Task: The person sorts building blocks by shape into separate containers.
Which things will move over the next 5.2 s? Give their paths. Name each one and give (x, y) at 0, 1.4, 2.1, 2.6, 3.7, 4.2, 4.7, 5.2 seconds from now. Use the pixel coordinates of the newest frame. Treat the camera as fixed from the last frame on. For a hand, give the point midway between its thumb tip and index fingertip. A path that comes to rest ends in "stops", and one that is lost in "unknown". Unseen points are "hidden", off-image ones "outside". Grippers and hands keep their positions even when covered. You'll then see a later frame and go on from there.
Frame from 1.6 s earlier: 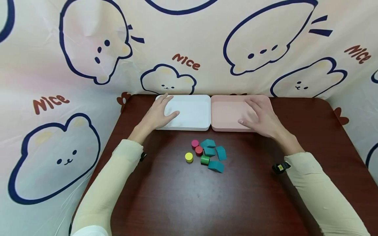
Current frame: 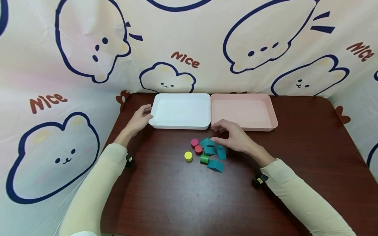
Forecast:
teal curved wedge block: (207, 142) (207, 142) (206, 142) (206, 142) (205, 134) (203, 123) (201, 117) (200, 115)
right hand: (208, 134) (205, 142) (205, 143) (204, 143) (202, 134) (201, 124) (200, 117) (199, 115)

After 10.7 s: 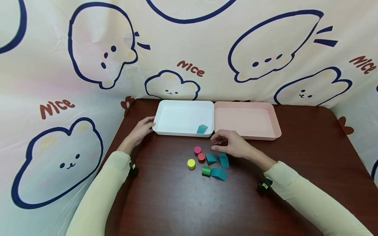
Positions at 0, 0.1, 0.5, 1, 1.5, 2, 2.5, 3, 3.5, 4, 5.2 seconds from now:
right hand: (208, 145) (208, 147) (208, 155) (207, 158) (208, 158) (207, 158) (207, 158) (207, 158) (206, 159) (206, 158) (206, 155)

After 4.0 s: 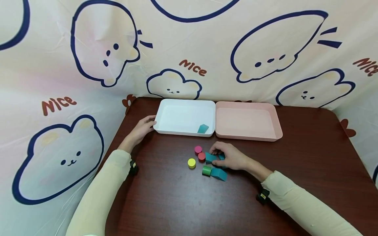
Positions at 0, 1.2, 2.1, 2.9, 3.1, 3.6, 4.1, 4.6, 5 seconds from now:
teal curved wedge block: (211, 157) (210, 155) (208, 135) (209, 125) (209, 126) (209, 125) (204, 123) stops
right hand: (207, 158) (207, 155) (204, 136) (205, 127) (205, 127) (205, 127) (205, 128) (208, 134) (212, 141)

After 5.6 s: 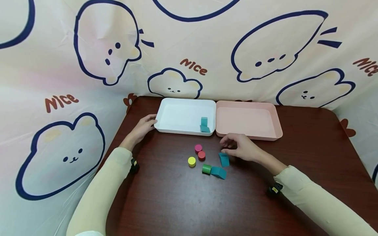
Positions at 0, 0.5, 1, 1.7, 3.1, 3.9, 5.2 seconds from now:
teal curved wedge block: (224, 159) (224, 159) (224, 159) (224, 159) (220, 159) (217, 152) (209, 123)
right hand: (218, 148) (218, 155) (218, 159) (218, 160) (214, 158) (213, 152) (205, 123)

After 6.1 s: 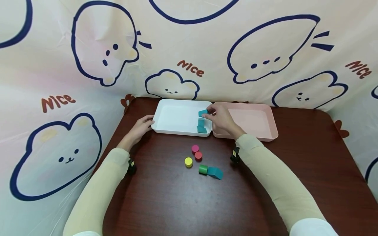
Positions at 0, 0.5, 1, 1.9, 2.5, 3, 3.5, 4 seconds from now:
right hand: (200, 114) (200, 114) (201, 114) (203, 120) (208, 136) (208, 146) (209, 153) (208, 159)

